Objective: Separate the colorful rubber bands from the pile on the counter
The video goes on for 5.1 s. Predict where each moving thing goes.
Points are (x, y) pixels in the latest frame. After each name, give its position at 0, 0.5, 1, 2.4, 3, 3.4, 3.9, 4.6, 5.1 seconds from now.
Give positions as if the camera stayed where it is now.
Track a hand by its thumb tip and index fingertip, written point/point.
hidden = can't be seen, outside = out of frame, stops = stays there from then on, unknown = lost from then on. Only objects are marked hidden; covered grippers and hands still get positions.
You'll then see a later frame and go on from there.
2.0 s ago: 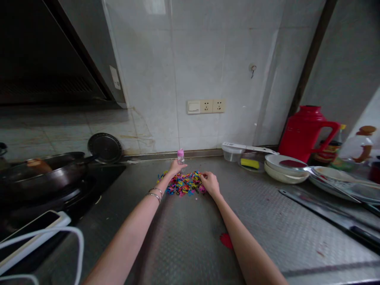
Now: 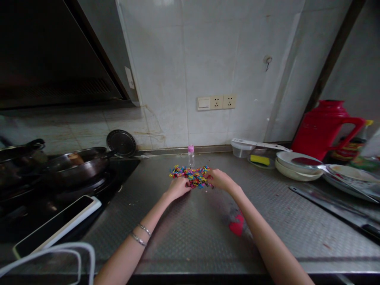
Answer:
left hand: (191, 188)/(189, 188) (187, 185)/(189, 187) (183, 190)/(182, 192) (177, 185)/(179, 186) (180, 185)/(179, 184) (179, 184)/(179, 184) (176, 180)/(177, 181) (194, 196)/(194, 196) (195, 197)/(193, 196)

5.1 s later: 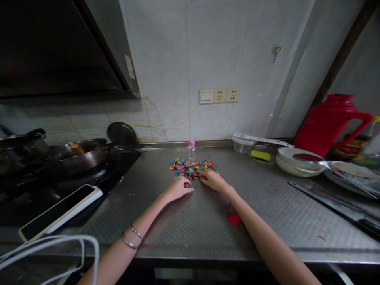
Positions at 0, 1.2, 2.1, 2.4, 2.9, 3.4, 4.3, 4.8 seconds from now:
left hand: (193, 189)/(192, 188) (180, 171)/(182, 173) (173, 164)/(173, 164) (173, 173)/(173, 174) (174, 176)/(175, 177) (175, 175)/(175, 175) (178, 169)/(178, 170) (191, 172)/(191, 173)
right hand: (202, 180)/(199, 177) (200, 179)/(193, 169) (205, 182)/(199, 176) (204, 177)/(199, 174) (197, 181)/(192, 175) (215, 162)/(213, 159) (216, 171)/(212, 173) (192, 179)/(191, 177)

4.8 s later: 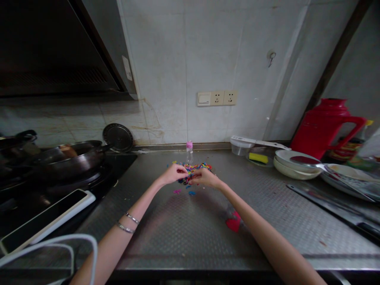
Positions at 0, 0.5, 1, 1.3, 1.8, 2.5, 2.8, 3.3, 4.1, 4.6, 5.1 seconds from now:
left hand: (189, 175)/(189, 176) (187, 180)/(188, 181) (189, 190)/(188, 190) (187, 185)/(187, 187) (187, 187)/(187, 186) (188, 186)/(188, 187) (190, 188)/(189, 190) (190, 181)/(187, 186) (187, 177)/(185, 182) stops
right hand: (190, 182)/(189, 180) (200, 174)/(201, 175) (206, 190)/(208, 187) (207, 196)/(208, 193) (217, 178)/(215, 179) (214, 183)/(214, 183) (212, 184)/(214, 184) (213, 183)/(212, 184) (208, 188)/(205, 188) (213, 180)/(207, 179) (211, 179)/(207, 179)

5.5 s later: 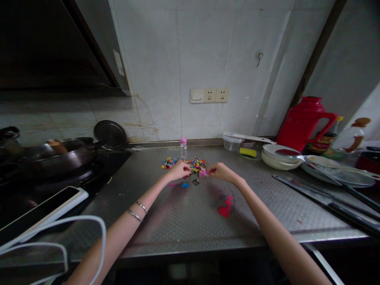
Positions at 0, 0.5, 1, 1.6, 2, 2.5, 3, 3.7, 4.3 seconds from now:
light pink rubber band: (207, 174) (210, 184) stops
left hand: (191, 172)/(192, 174) (200, 177)/(202, 178) (201, 176)/(202, 178) (208, 181)/(210, 183) (189, 174)/(190, 176) (175, 168)/(175, 169) (176, 169)/(176, 170) (179, 173)/(180, 175) (194, 176)/(195, 177)
right hand: (210, 174)/(207, 175) (213, 175)/(210, 175) (215, 174)/(211, 174) (217, 172)/(212, 171) (219, 172)/(215, 169) (211, 171)/(207, 166) (216, 176)/(209, 175) (211, 172)/(204, 167) (210, 174)/(205, 171)

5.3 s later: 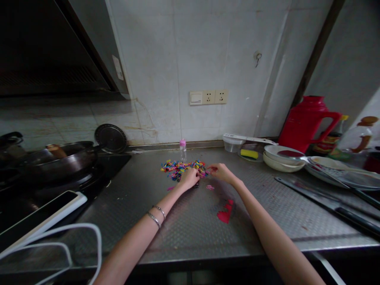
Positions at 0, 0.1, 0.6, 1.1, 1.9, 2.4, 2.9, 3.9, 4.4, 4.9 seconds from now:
red rubber band: hidden hidden hidden hidden hidden hidden (172, 168) (161, 188) (158, 188) (157, 187)
left hand: (199, 177)/(200, 177) (199, 176)/(200, 177) (206, 183)/(206, 182) (188, 163)/(188, 163) (175, 178)/(175, 176) (177, 176)/(176, 176) (173, 170)/(174, 171) (158, 188)/(159, 189) (156, 187)/(156, 188) (156, 183)/(156, 185)
right hand: (213, 172)/(207, 170) (213, 172)/(207, 169) (213, 171)/(209, 167) (214, 185)/(208, 184) (210, 180)/(207, 181) (210, 180)/(207, 181) (211, 180)/(206, 181) (212, 178)/(208, 178) (212, 175)/(207, 172) (207, 177)/(206, 174)

